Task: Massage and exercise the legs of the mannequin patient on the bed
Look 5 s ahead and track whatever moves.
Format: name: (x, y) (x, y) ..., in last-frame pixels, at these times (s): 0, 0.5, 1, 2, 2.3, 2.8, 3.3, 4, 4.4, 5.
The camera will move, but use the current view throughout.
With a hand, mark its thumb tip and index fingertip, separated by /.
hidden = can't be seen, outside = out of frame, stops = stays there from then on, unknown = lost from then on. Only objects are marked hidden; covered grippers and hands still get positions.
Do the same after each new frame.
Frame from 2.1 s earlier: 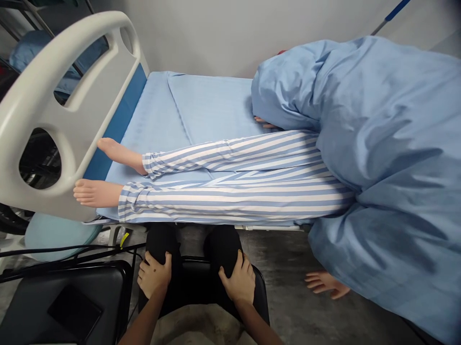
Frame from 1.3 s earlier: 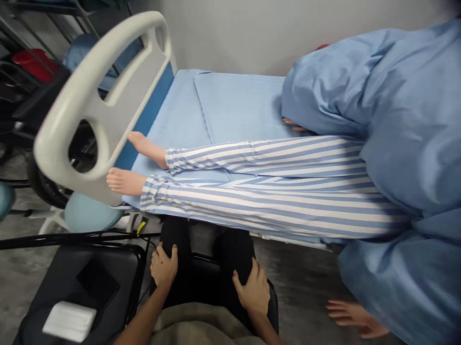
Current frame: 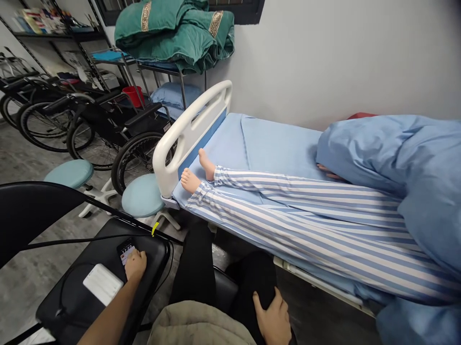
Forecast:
black smartphone: (128, 253) (128, 253) (128, 253) (129, 260) (129, 258) (128, 257) (129, 256) (129, 258) (131, 256) (145, 257)
left hand: (141, 252)/(140, 255) (141, 253)/(140, 255) (145, 255)/(142, 258) (122, 260)/(107, 267) (131, 251)/(112, 261) (129, 253)/(111, 259) (131, 251)/(116, 262) (123, 255)/(116, 260) (134, 258)/(127, 256) (146, 271)/(141, 261)

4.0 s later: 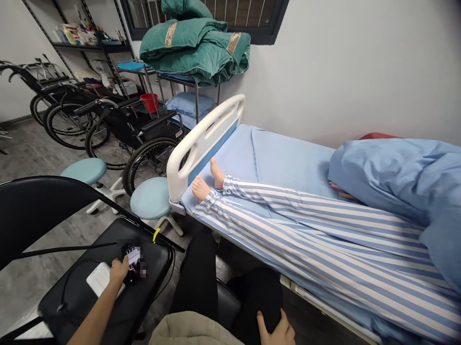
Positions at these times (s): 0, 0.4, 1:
black smartphone: (133, 260) (134, 257) (151, 260)
left hand: (128, 255)/(120, 259) (138, 260)/(131, 257) (153, 274)/(147, 264)

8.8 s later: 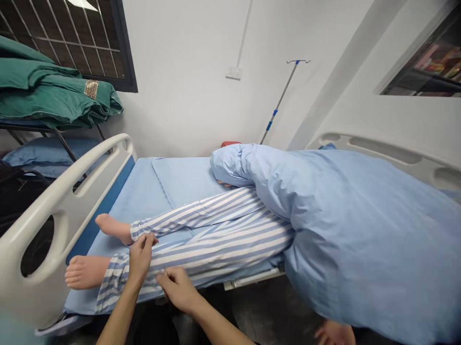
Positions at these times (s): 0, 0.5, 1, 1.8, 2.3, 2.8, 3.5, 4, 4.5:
left hand: (153, 234)/(155, 242) (142, 217)/(143, 218) (150, 203)/(152, 210) (188, 192)/(189, 198) (211, 187)/(211, 194) (228, 185)/(228, 191) (211, 194)/(212, 199) (149, 218)/(153, 217) (161, 200)/(164, 207)
right hand: (159, 274)/(166, 289) (143, 209)/(144, 218) (153, 202)/(152, 211) (193, 190)/(189, 198) (214, 187)/(211, 194) (234, 181)/(232, 188) (241, 185)/(240, 190) (169, 202)/(170, 211) (167, 195)/(169, 204)

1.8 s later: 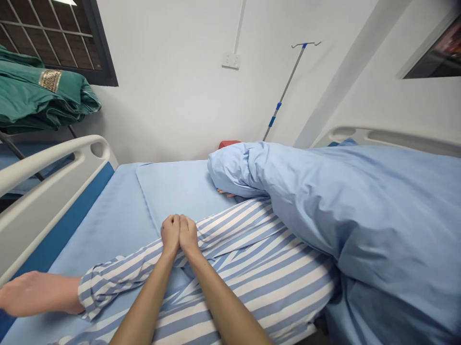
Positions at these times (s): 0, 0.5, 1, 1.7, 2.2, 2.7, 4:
left hand: (177, 217)/(179, 226) (210, 207)/(210, 216) (234, 202)/(235, 211) (210, 216)/(212, 224) (112, 266)/(120, 262) (134, 234)/(138, 245) (224, 201)/(224, 211)
right hand: (183, 214)/(177, 226) (214, 207)/(210, 217) (242, 196)/(240, 206) (252, 200)/(250, 206) (144, 241)/(146, 254) (141, 226)/(144, 241) (233, 198)/(233, 210)

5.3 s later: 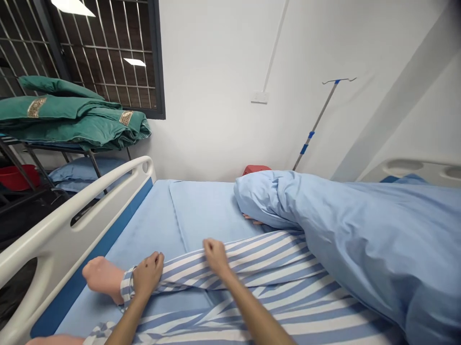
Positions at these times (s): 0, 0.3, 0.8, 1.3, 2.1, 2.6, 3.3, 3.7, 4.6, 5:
left hand: (161, 256)/(160, 264) (155, 246)/(155, 257) (192, 234)/(190, 245) (227, 233)/(226, 243) (263, 232)/(264, 239) (223, 242)/(223, 250) (110, 252)/(107, 263) (94, 264)/(92, 274) unknown
right hand: (207, 239)/(207, 251) (159, 246)/(158, 261) (201, 229)/(201, 241) (235, 226)/(235, 238) (283, 220)/(279, 228) (279, 224)/(278, 229) (118, 294)/(124, 268) (116, 299)/(123, 276) (118, 283)/(125, 255) (119, 332)/(116, 330)

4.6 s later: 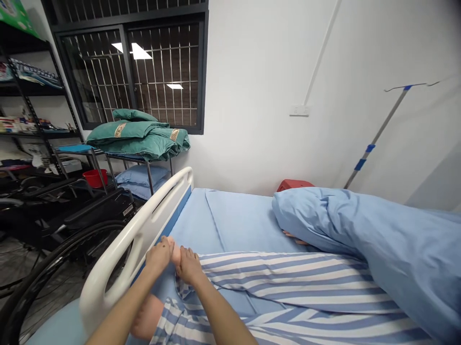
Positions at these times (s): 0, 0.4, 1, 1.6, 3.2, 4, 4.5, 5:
right hand: (178, 269)/(181, 248) (192, 303)/(188, 301) (220, 315)/(214, 333) (292, 336)/outside outside outside (300, 342)/outside (200, 311)/(195, 326)

